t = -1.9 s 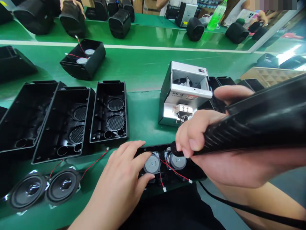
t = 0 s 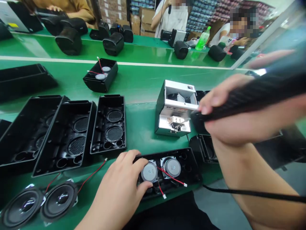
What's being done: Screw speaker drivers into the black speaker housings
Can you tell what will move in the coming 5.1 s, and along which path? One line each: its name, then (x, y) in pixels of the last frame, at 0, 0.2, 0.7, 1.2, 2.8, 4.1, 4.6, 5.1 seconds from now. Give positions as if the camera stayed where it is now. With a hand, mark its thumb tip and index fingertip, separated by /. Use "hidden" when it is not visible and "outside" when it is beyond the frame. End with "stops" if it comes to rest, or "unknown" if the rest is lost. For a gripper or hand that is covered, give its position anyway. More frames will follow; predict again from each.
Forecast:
black electric screwdriver: (261, 89) (259, 71) (233, 78) (212, 187) hidden hidden (156, 141) (193, 114)
black speaker housing with two drivers: (164, 172) (164, 172) (164, 172) (164, 172) (164, 172) (157, 178) (159, 177) (167, 173)
left hand: (142, 180)/(147, 166) (141, 179)/(147, 166) (144, 178)/(148, 161) (148, 182)/(149, 168) (146, 181)/(149, 168) (154, 202)/(133, 157) (154, 201)/(133, 157) (148, 191)/(132, 156)

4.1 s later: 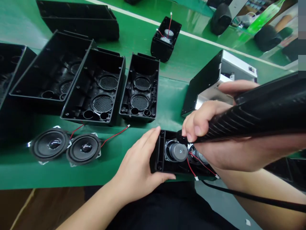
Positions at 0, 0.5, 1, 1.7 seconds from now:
left hand: (174, 176)/(162, 128) (174, 176)/(163, 127) (165, 165)/(159, 126) (167, 166)/(160, 126)

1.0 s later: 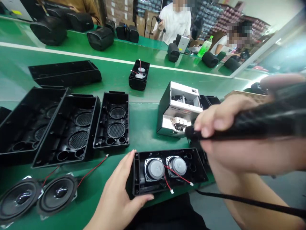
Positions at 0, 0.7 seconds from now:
black electric screwdriver: (204, 111) (242, 87)

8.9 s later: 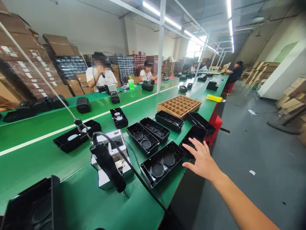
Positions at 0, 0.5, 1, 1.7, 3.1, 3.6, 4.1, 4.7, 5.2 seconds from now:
right hand: (182, 161)/(183, 145) (179, 154)/(179, 144) outside unknown

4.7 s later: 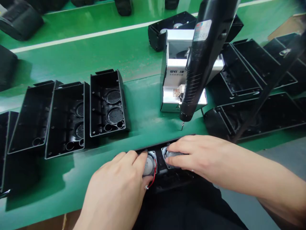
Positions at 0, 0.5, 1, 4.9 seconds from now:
black electric screwdriver: (203, 57) (203, 57) (203, 57) (253, 92)
round speaker driver with red wire: (172, 157) (172, 156) (172, 157) (174, 149)
left hand: (140, 175)/(144, 166) (140, 173)/(142, 162) (143, 174)/(143, 158) (166, 153)/(174, 145)

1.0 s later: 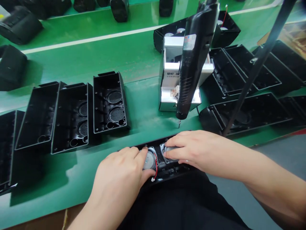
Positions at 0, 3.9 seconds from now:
black electric screwdriver: (193, 63) (224, 88)
round speaker driver with red wire: (170, 152) (172, 143)
left hand: (143, 168)/(143, 153) (164, 148)/(172, 140)
right hand: (180, 158)/(170, 158) (252, 93)/(213, 79)

